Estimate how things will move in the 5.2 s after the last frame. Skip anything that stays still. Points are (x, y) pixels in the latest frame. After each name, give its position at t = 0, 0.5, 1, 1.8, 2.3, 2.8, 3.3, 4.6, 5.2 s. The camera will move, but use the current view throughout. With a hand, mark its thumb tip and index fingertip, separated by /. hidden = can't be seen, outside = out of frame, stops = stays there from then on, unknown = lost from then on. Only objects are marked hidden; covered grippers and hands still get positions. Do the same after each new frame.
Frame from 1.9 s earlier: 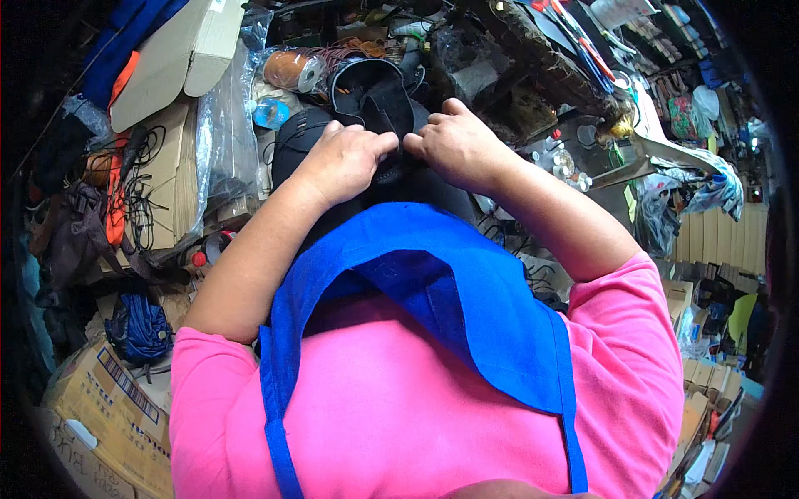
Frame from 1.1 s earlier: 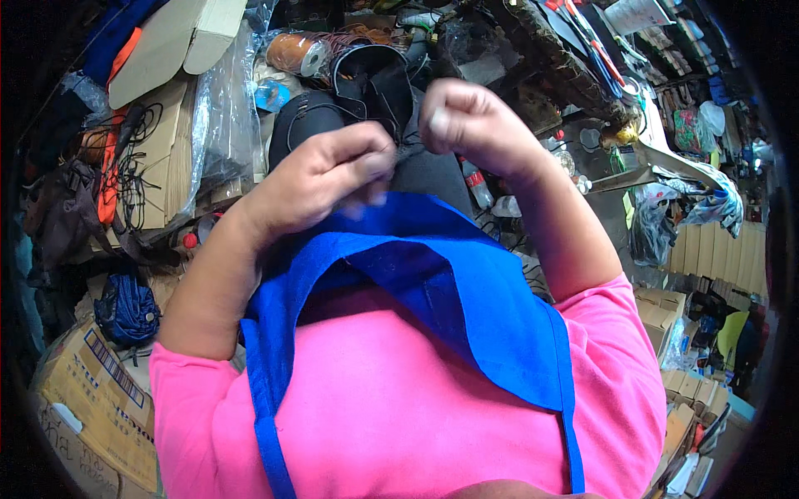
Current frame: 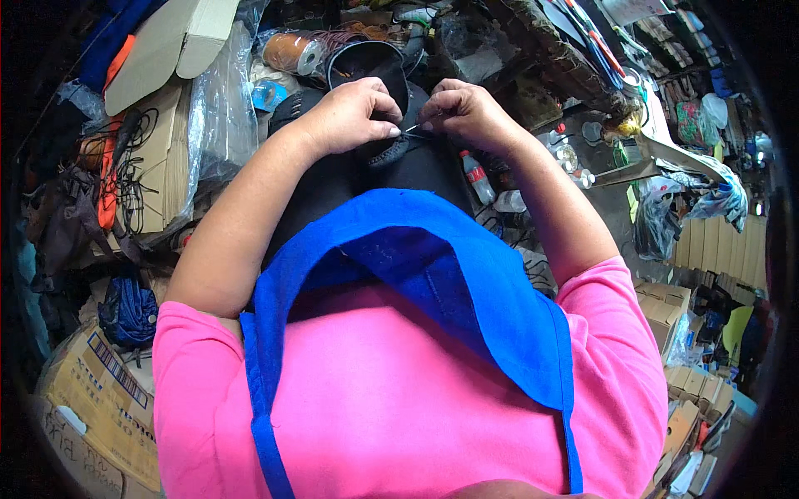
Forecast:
black leather shoe: (385, 100) (384, 102) (383, 95) (363, 102) (363, 102) (363, 102) (363, 102) (377, 98) (386, 103)
black thread with needles: (407, 131) (402, 138) (393, 136) (384, 145) (378, 132) (375, 135) (400, 134) hidden (409, 137)
left hand: (390, 131)/(392, 118) (386, 140)/(397, 133) (376, 145)/(395, 135) (313, 167)/(311, 155) (293, 68)/(298, 107) (266, 80)/(264, 122) (263, 77)/(268, 81) (400, 130)/(399, 117) (390, 124)/(401, 119)
right hand: (428, 128)/(421, 117) (423, 148)/(414, 138) (423, 145)/(413, 143) (417, 148)/(423, 137) (468, 77)/(456, 98) (479, 76)/(481, 118) (480, 112)/(482, 74) (414, 157)/(433, 157) (437, 143)/(426, 133)

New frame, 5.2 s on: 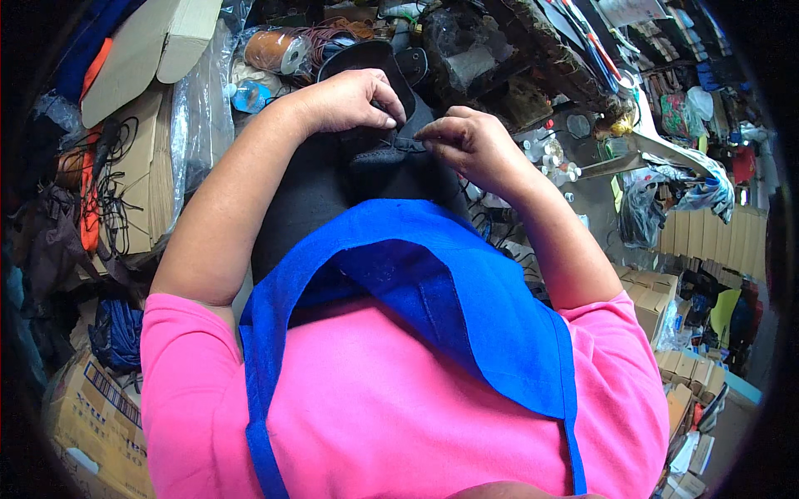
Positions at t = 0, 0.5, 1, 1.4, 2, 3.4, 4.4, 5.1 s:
black thread with needles: (407, 141) (403, 142) (396, 142) (407, 145) (402, 144) (389, 147) stops
left hand: (387, 128)/(397, 122) (382, 131)/(400, 126) (383, 131)/(401, 126) (386, 145)/(407, 132) (380, 144)/(398, 133) (354, 151)/(366, 145) (357, 155)/(370, 147) (363, 155)/(365, 137)
right hand: (437, 148)/(425, 137) (428, 145)/(418, 134) (425, 144)/(412, 135) (438, 156)/(419, 143) (426, 152)/(411, 142) (430, 151)/(406, 142) (426, 156)/(407, 147) (411, 156)/(404, 140)

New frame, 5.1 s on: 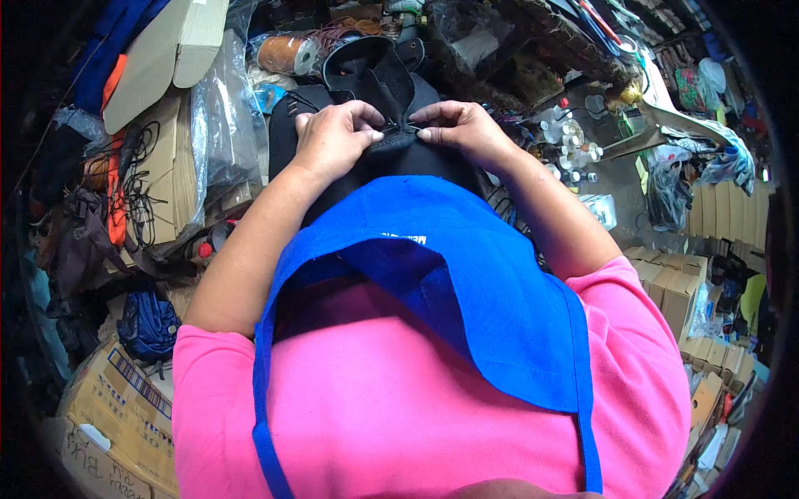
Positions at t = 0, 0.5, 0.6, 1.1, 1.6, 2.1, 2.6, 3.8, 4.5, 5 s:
black thread with needles: (399, 127) (402, 126) (407, 120) (429, 131) (427, 117) (414, 118) (414, 118) (410, 123) (416, 117) (419, 126)
left hand: (375, 139)/(375, 123) (382, 125)/(379, 119) (374, 125)/(372, 117) (384, 133)/(383, 125) (384, 136)/(383, 129) (267, 443)/(378, 342) outside/(273, 498) (370, 130)/(374, 118) (377, 133)/(381, 124) (376, 133)/(379, 124)
right hand: (421, 136)/(413, 123) (416, 127)/(423, 122) (428, 123)/(436, 119) (458, 140)/(462, 137) (463, 111)/(471, 105) (563, 333)/(482, 311) (624, 402)/(605, 403) (437, 112)/(438, 109) (441, 115)/(441, 103) (447, 125)/(452, 109)

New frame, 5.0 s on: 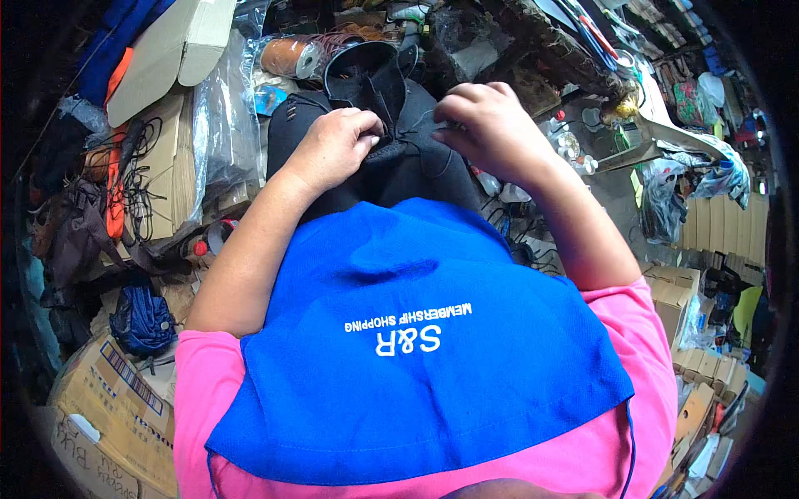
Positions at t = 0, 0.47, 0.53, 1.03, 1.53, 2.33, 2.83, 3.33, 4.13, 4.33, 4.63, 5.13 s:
black thread with needles: (416, 135) (395, 133) (397, 134) (401, 153) (371, 133) (398, 132) (389, 138) (388, 136) (362, 124) (347, 116) (338, 111) (374, 121)
left hand: (373, 140)/(376, 132) (345, 147)/(356, 142) (315, 150)/(327, 143) (375, 164)/(373, 173) (74, 222)/(67, 213) (392, 130)/(393, 120) (386, 140)/(405, 128) (383, 135)/(397, 120) (288, 71)/(324, 84) (267, 78)/(282, 114) (259, 92)/(262, 130) (269, 104)/(287, 122)
right hand: (443, 134)/(448, 119) (448, 131)/(431, 127) (472, 127)/(462, 121) (431, 89)/(422, 107) (605, 161)/(606, 153) (424, 125)/(416, 117) (431, 144)/(416, 138) (417, 139)/(411, 132) (468, 66)/(443, 73) (469, 73)/(469, 105) (484, 78)/(489, 114) (486, 96)/(477, 115)

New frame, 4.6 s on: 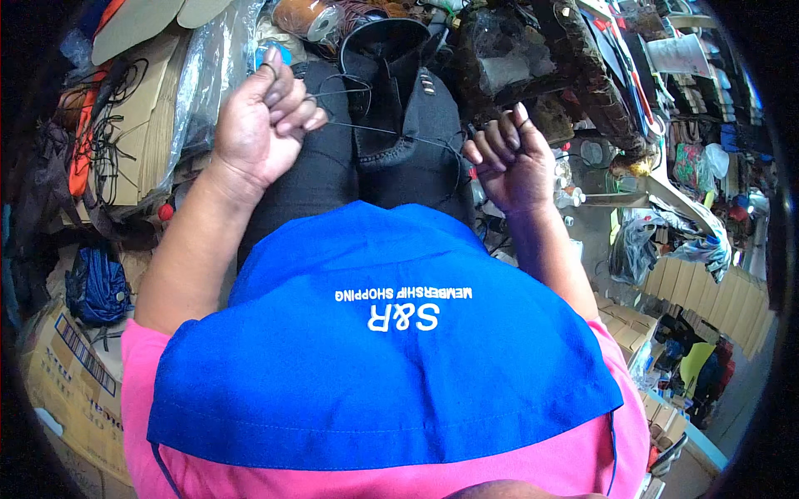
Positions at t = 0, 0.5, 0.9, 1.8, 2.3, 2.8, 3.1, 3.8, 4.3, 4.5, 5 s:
black leather shoe: (386, 91) (386, 91) (386, 91) (413, 59) (426, 111) (407, 116) (409, 118) (413, 124) (405, 119) (399, 120) (405, 123)
black thread with needles: (399, 135) (426, 146) (503, 88) stops
left hand: (269, 52)/(263, 99) (278, 69)/(292, 94) (310, 167)/(311, 129) (431, 89)/(419, 84) (422, 37)/(410, 7) (386, 75)/(401, 52) (388, 81)/(402, 56) (403, 93)/(413, 63) (393, 90)/(403, 64) unknown
right hand: (524, 106)/(519, 145) (513, 119)/(497, 135) (504, 126)/(505, 108) (451, 149)/(473, 118) (527, 58)/(469, 37) (460, 59)/(481, 38) (466, 52)/(478, 40) (464, 53)/(474, 42) (458, 70)/(464, 41) (458, 72)/(462, 52) (460, 73)/(465, 60)

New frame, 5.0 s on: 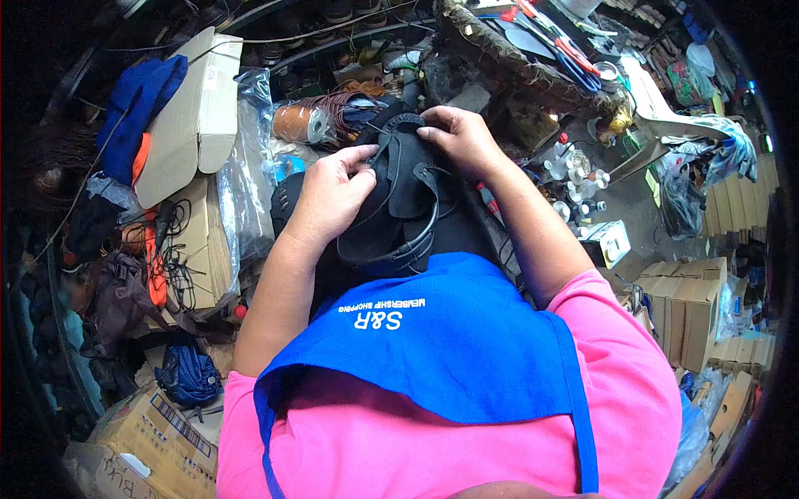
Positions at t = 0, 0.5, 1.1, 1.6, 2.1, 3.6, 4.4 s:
black leather shoe: (393, 193) (298, 158) (292, 211) (279, 213) (279, 212) (283, 179) (287, 180)
black thread with needles: (393, 165) (393, 165) (321, 199) (332, 203) (361, 183) (362, 155) (362, 155)
small knife: hidden hidden hidden hidden hidden (346, 136) (350, 184)
left hand: (366, 174)/(372, 151) (256, 104)/(264, 81) (338, 241)/(324, 225) (331, 243)/(313, 234) (340, 233)/(318, 222) (334, 211)/(324, 191) (346, 200)/(334, 179)
right hand: (421, 132)/(421, 118) (360, 152)/(367, 150) (339, 192)/(342, 178) (375, 184)/(381, 170) (376, 114)/(370, 105) (351, 147)/(350, 131) (372, 197)/(355, 180)

